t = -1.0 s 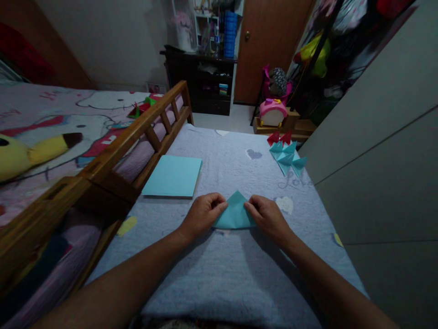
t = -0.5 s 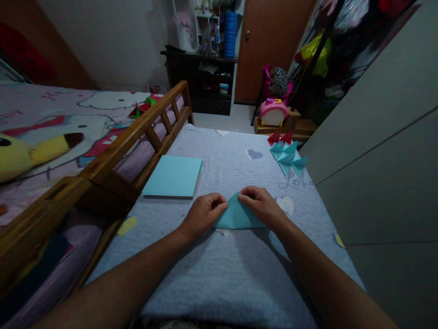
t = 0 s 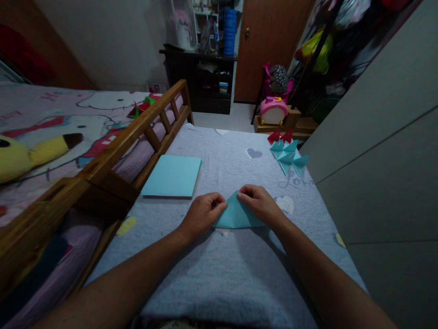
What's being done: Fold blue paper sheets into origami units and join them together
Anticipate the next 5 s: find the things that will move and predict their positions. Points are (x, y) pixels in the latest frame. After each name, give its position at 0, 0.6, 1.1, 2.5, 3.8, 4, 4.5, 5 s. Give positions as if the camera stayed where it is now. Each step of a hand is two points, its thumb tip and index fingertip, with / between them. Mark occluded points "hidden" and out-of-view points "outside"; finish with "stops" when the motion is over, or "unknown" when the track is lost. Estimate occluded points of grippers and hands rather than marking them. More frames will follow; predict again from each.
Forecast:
left hand: (227, 204)/(225, 210) (222, 205)/(223, 201) unknown
right hand: (237, 195)/(239, 200) (236, 194)/(235, 196) (236, 194)/(236, 196) (244, 212)/(238, 211) (246, 222)/(240, 215) (244, 202)/(240, 195) (240, 197)/(238, 197) (236, 195)/(239, 202)

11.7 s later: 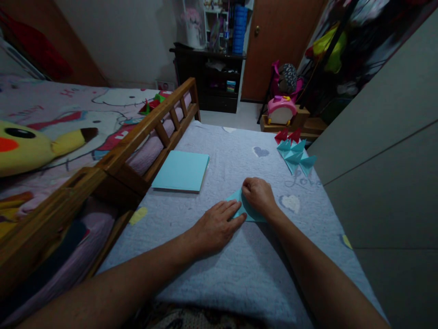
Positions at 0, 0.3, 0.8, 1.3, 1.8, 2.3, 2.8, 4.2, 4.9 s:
left hand: (236, 225)/(245, 217) (238, 225)/(246, 217) (238, 226)/(246, 216) (223, 231)/(229, 218) (207, 226)/(208, 213) (220, 233)/(225, 219) (217, 233)/(222, 220) (218, 212)/(225, 209) (230, 222)/(229, 229)
right hand: (246, 186)/(242, 189) (251, 194)/(243, 192) (251, 222)/(241, 214) (241, 233)/(235, 217) (232, 237)/(228, 216) (234, 241)/(233, 217) (265, 247)/(263, 223) (271, 210)/(264, 211) (262, 231)/(249, 223)

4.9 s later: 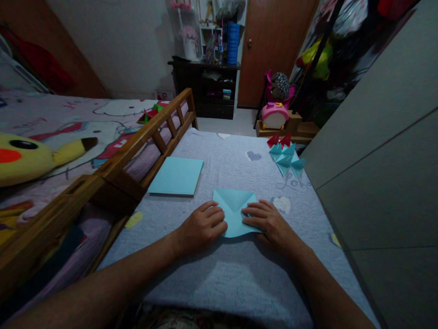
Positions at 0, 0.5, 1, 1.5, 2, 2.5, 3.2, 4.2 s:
left hand: (221, 224)/(221, 230) (222, 221)/(226, 200) (218, 209)/(220, 195) (221, 208)/(220, 193) (226, 211)/(225, 196) (225, 212)/(221, 210) (226, 213)/(221, 201) (221, 200)/(217, 207)
right hand: (253, 231)/(240, 225) (254, 217)/(252, 222) (252, 207)/(256, 195) (250, 208)/(254, 193) (252, 208)/(254, 193) (253, 209)/(254, 207) (255, 203)/(254, 206) (253, 204)/(252, 207)

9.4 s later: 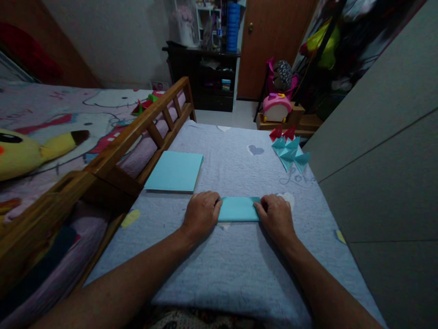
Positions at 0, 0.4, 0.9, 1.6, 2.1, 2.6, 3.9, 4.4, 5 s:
light blue folded paper sheet: (239, 209) (239, 209) (239, 209) (237, 209) (237, 209) (238, 209) (230, 208) (230, 209) (235, 213)
left hand: (220, 201)/(219, 206) (219, 202)/(222, 192) (221, 207)/(225, 210) (223, 222)/(230, 218) (211, 230)/(220, 225) (208, 229)/(216, 227) (229, 256)/(234, 227) (196, 234)/(199, 219) (213, 219)/(213, 185)
right hand: (257, 202)/(259, 208) (259, 201)/(261, 199) (254, 204)/(252, 208) (236, 216)/(250, 208) (227, 218)/(247, 206) (244, 216)/(253, 206) (243, 218)/(241, 195) (239, 221)/(239, 193) (253, 207)/(247, 206)

